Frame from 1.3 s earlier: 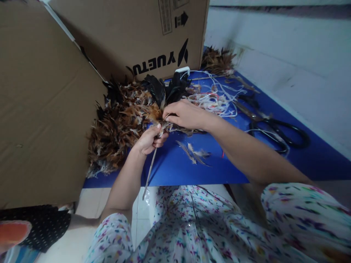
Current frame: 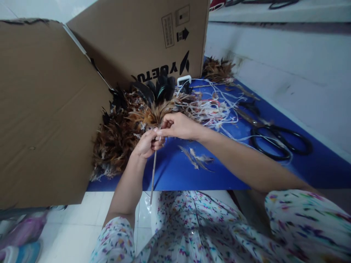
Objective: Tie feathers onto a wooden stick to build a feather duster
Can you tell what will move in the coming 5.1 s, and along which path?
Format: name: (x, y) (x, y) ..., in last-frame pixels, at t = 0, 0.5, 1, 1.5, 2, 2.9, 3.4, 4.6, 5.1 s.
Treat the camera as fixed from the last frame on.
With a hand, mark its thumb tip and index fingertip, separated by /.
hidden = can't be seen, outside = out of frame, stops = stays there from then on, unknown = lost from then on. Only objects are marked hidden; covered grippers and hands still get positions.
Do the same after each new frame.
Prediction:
feather duster on wooden stick: (157, 124) (159, 124) (155, 123) (157, 125) (159, 129) (166, 127) (168, 126) (169, 128) (166, 127)
left hand: (161, 128)/(157, 136) (163, 127)/(161, 136) (158, 125)/(155, 134) (160, 129)/(158, 139) (163, 134)/(157, 143) (167, 137)/(164, 141) (170, 133)/(173, 137) (174, 133)/(166, 140) unknown
right hand: (158, 132)/(163, 130) (161, 133)/(165, 130) (157, 135)/(161, 131) (159, 130)/(165, 129) (160, 130)/(166, 131) (156, 130)/(160, 132) (159, 127)/(162, 132) (161, 129)/(166, 129) (139, 134)/(135, 133)

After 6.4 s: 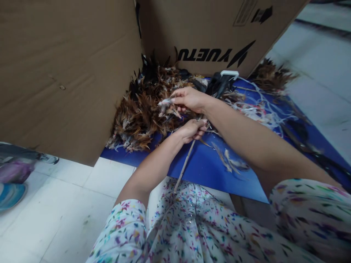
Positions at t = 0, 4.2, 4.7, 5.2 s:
brown feather tuft with pale base: hidden hidden (127, 102) (154, 65)
right hand: (167, 102)/(170, 104) (131, 109)/(126, 112) (134, 99)/(133, 100) (156, 65)/(157, 66)

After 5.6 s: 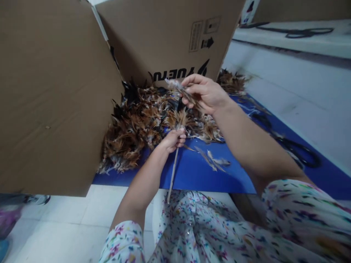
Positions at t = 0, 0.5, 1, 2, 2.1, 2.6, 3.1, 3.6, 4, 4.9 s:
feather duster on wooden stick: (180, 126) (182, 123) (190, 127) (186, 122) (183, 120) (181, 121) (190, 124) (191, 125) (182, 120) (180, 120)
brown feather tuft with pale base: (183, 91) (201, 118) (198, 134) hidden hidden hidden hidden hidden hidden hidden
golden brown feather tuft: hidden hidden hidden hidden hidden hidden hidden hidden (191, 136) (210, 127)
left hand: (187, 128)/(181, 133) (186, 126)/(183, 131) (193, 131)/(191, 136) (190, 126)/(181, 132) (186, 123)/(180, 130) (183, 122)/(180, 129) (193, 129)/(189, 133) (195, 130)/(187, 135) (183, 122)/(182, 127) (179, 121)/(179, 126)
right hand: (182, 90)/(180, 86) (209, 122)/(208, 117) (201, 133)/(201, 133) (222, 101)/(220, 107) (226, 101)/(222, 110) (191, 130)/(189, 128) (189, 124)/(193, 128) (189, 125)/(198, 131) (199, 137)/(196, 135) (207, 122)/(202, 123)

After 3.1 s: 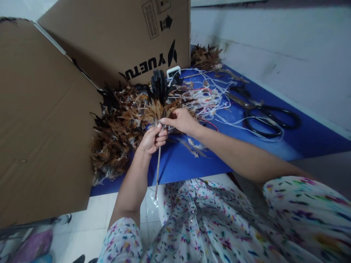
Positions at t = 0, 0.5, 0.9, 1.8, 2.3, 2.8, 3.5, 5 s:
feather duster on wooden stick: (161, 120) (163, 120) (152, 118) (151, 118) (154, 119) (164, 121) (170, 120) (156, 120)
golden brown feather tuft: hidden hidden (171, 129) (176, 119) (171, 107) hidden hidden hidden
left hand: (164, 124)/(162, 128) (166, 125)/(162, 131) (154, 120)/(155, 124) (152, 119)/(153, 124) (156, 121)/(155, 127) (167, 127)/(164, 133) (169, 125)/(174, 132) (157, 120)/(160, 124)
right hand: (160, 120)/(167, 122) (160, 121)/(171, 124) (178, 128)/(175, 126) (170, 115)/(169, 117) (163, 114)/(168, 113) (157, 128)/(162, 130) (159, 123)/(165, 127) (167, 108)/(170, 111)

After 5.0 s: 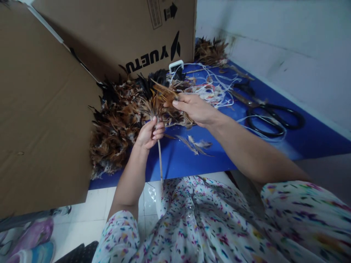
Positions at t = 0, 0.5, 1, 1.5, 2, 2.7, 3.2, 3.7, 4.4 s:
feather duster on wooden stick: (156, 115) (158, 115) (160, 116) (160, 116) (162, 117) (162, 117) (155, 109) (138, 104) (136, 107)
long orange-brown feather tuft: (168, 96) (179, 91) (175, 102) (172, 104) (168, 107) (168, 108) hidden hidden hidden
loose grey-brown feathers: (195, 145) (195, 145) (195, 145) (195, 145) (195, 145) (195, 145) (195, 145) (195, 145) (158, 135)
left hand: (157, 116)/(160, 120) (157, 117)/(162, 121) (157, 117)/(163, 121) (160, 117)/(166, 124) (161, 117)/(166, 125) (165, 122)/(164, 127) (163, 115)/(154, 125) (148, 108)/(142, 117) (146, 108)/(141, 117)
right hand: (168, 103)/(171, 107) (170, 101)/(176, 101) (166, 111)/(170, 108) (165, 114)/(167, 112) (165, 119)/(165, 115) (163, 119)/(165, 115) (183, 119)/(185, 118) (190, 142)/(193, 145) (153, 136)/(152, 136)

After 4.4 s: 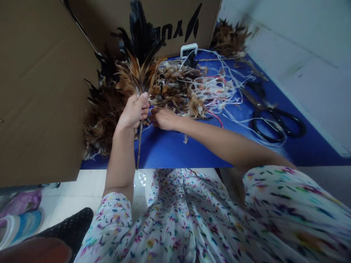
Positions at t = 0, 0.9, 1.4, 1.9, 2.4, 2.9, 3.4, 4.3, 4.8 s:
feather duster on wooden stick: (141, 88) (138, 91) (140, 91) (140, 92) (141, 92) (144, 95) (147, 96) (156, 97) (165, 102)
slender brown feather tuft: hidden hidden hidden (179, 92) (188, 72) (177, 83) (153, 99) hidden hidden
left hand: (152, 91)/(145, 100) (148, 92)/(143, 102) (149, 93)/(142, 105) (149, 95)/(142, 105) (151, 96)/(144, 107) (154, 98)/(147, 108) (154, 106)/(153, 109) (159, 110)/(154, 110) (170, 121)/(164, 121)
right hand: (153, 123)/(152, 123) (178, 117)/(180, 117) (166, 111)/(163, 113) (172, 85)/(178, 85) (180, 75)/(184, 68) (177, 88)/(177, 80) (143, 105)/(144, 104) (144, 101)/(142, 104) (151, 111)/(148, 113)

